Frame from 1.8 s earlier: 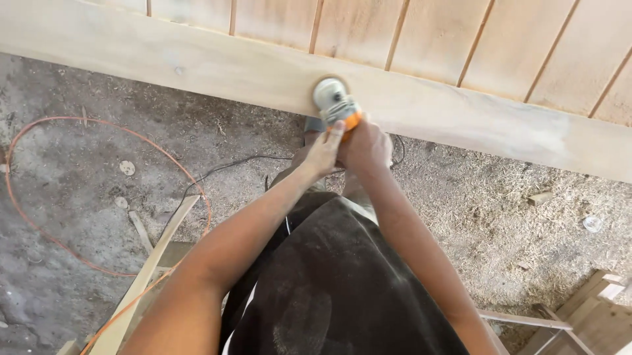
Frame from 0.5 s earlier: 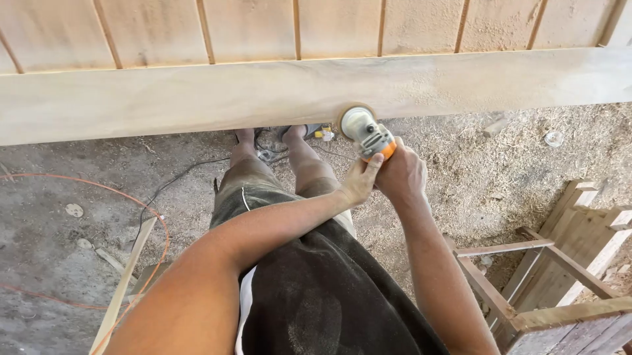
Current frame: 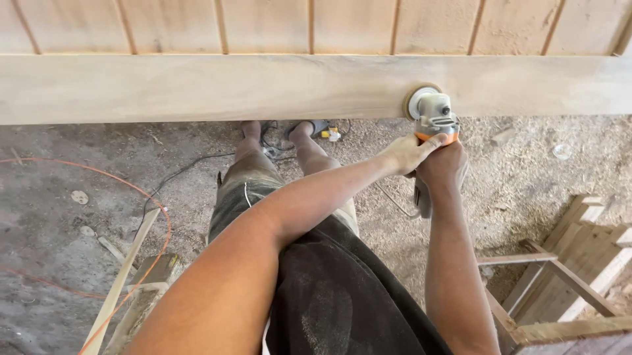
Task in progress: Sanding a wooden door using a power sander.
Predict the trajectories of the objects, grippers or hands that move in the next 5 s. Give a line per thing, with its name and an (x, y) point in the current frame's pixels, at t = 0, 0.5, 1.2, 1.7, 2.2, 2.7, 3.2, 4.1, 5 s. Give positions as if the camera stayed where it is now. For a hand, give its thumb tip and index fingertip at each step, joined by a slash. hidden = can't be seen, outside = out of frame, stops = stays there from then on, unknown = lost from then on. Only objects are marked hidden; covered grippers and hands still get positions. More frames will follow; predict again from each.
orange and grey power sander: (436, 126) (266, 114) (296, 135) (376, 138) (457, 123) (340, 87) (446, 91) (569, 90) (479, 90)
left hand: (441, 136)/(431, 152) (262, 125)/(277, 130) (296, 146)/(312, 145) (376, 148)/(378, 150) (464, 132)/(453, 140) (338, 94)/(347, 89) (446, 100)/(436, 106) (578, 97)/(555, 100) (479, 91)/(462, 104)
right hand: (418, 140)/(433, 145) (252, 134)/(279, 135) (286, 151)/(309, 146) (366, 156)/(386, 151) (440, 133)/(456, 139) (352, 97)/(365, 90) (437, 103)/(463, 97) (569, 107)/(585, 102) (467, 110)/(484, 110)

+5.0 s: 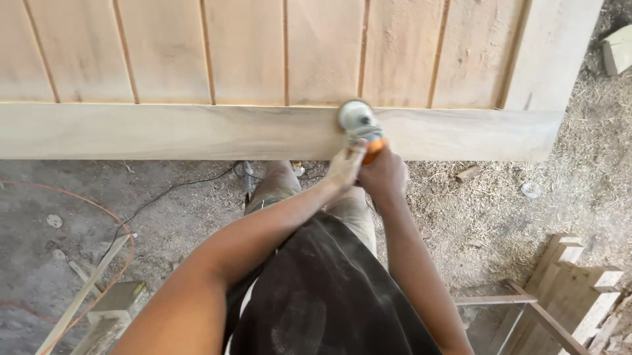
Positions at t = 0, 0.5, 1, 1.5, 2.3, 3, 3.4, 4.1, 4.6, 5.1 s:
orange and grey power sander: (366, 138) (343, 142) (447, 143) (495, 161) (347, 148) (488, 155) (469, 162) (391, 161) (489, 167) (394, 149)
left hand: (361, 139)/(364, 149) (333, 149)/(341, 149) (443, 149)/(440, 154) (505, 168)/(489, 177) (344, 159)/(347, 154) (502, 162)/(486, 162) (481, 171)/(466, 169) (390, 170)/(388, 163) (500, 173)/(489, 173) (396, 156)/(390, 148)
right hand: (352, 156)/(372, 155) (337, 162)/(357, 150) (436, 154)/(458, 154) (473, 171)/(484, 180) (346, 164)/(362, 159) (475, 165)/(489, 172) (453, 172)/(463, 179) (386, 175)/(405, 173) (474, 176)/(491, 182) (383, 164)/(396, 170)

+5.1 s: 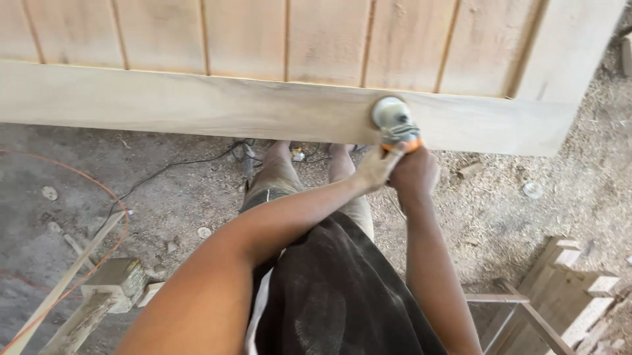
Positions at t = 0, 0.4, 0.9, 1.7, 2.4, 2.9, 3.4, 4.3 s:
orange and grey power sander: (400, 136) (316, 148) (400, 165) (513, 172) (315, 150) (447, 161) (558, 168) (558, 156)
left hand: (401, 144)/(396, 136) (316, 160)/(323, 156) (400, 176)/(401, 172) (527, 181)/(512, 185) (313, 164)/(321, 158) (445, 173)/(445, 171) (572, 176)/(548, 175) (564, 161)/(538, 164)
right hand: (387, 151)/(401, 159) (315, 157)/(332, 153) (397, 176)/(413, 174) (491, 181)/(499, 192) (316, 160)/(332, 157) (442, 174)/(462, 171) (547, 177)/(559, 186) (546, 164)/(559, 168)

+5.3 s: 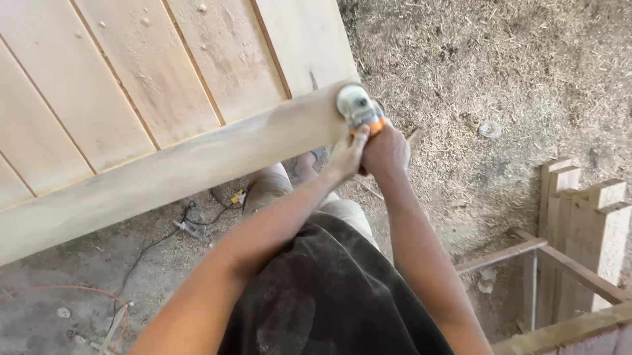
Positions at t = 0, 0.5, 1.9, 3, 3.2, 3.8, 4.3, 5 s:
orange and grey power sander: (366, 118) (356, 113) (352, 140) (232, 189) (323, 147) (217, 144) outside (3, 271)
left hand: (362, 131)/(361, 136) (355, 115)/(360, 109) (267, 148)/(253, 119) (104, 181)/(43, 190) (187, 172)/(134, 150) (113, 198)/(70, 180) outside outside
right hand: (357, 138)/(372, 139) (353, 121)/(368, 126) (341, 162)/(354, 153) (234, 206)/(243, 191) (312, 169)/(327, 157) (213, 170)/(233, 160) outside (1, 284)/(13, 274)

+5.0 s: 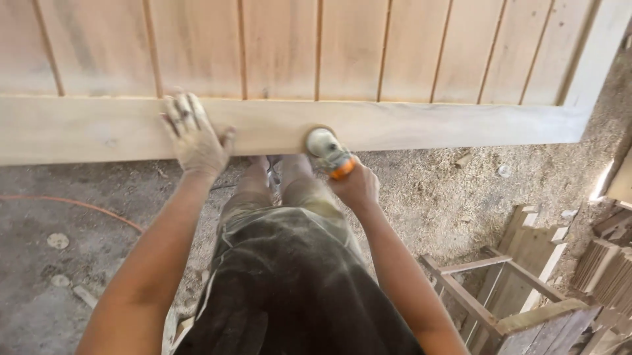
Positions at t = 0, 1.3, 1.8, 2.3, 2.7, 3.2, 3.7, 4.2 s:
orange and grey power sander: (338, 163) (123, 129) outside (274, 171) (124, 132) outside outside outside
left hand: (232, 126)/(187, 94) outside outside (91, 150)/(46, 99) outside outside outside outside
right hand: (331, 174)/(343, 169) (111, 154)/(137, 152) outside (256, 180)/(279, 182) (106, 153)/(133, 157) outside outside outside

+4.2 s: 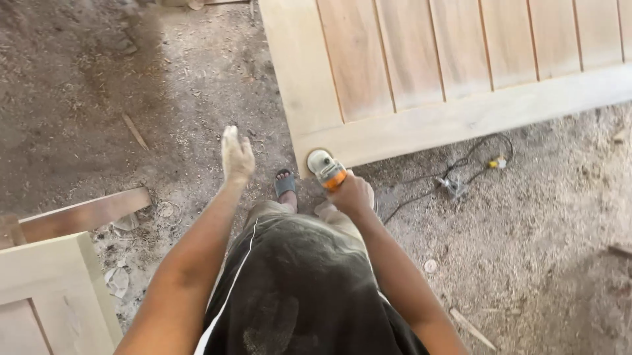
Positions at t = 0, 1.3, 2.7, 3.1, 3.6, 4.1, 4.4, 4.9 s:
orange and grey power sander: (332, 175) (487, 144) (400, 139) (483, 116) (433, 149) (519, 143) (580, 134) (576, 115)
left hand: (247, 135)/(234, 124) (376, 152)/(349, 119) (336, 159)/(317, 127) (383, 154)/(367, 118) (371, 143)/(367, 118) (438, 137)/(426, 105) (492, 130)/(480, 98) (490, 117)/(485, 89)
right hand: (331, 190)/(339, 186) (477, 159)/(487, 157) (394, 155)/(404, 152) (475, 133)/(484, 133) (431, 159)/(438, 153) (515, 155)/(526, 151) (574, 146)/(585, 144) (568, 127)/(580, 128)

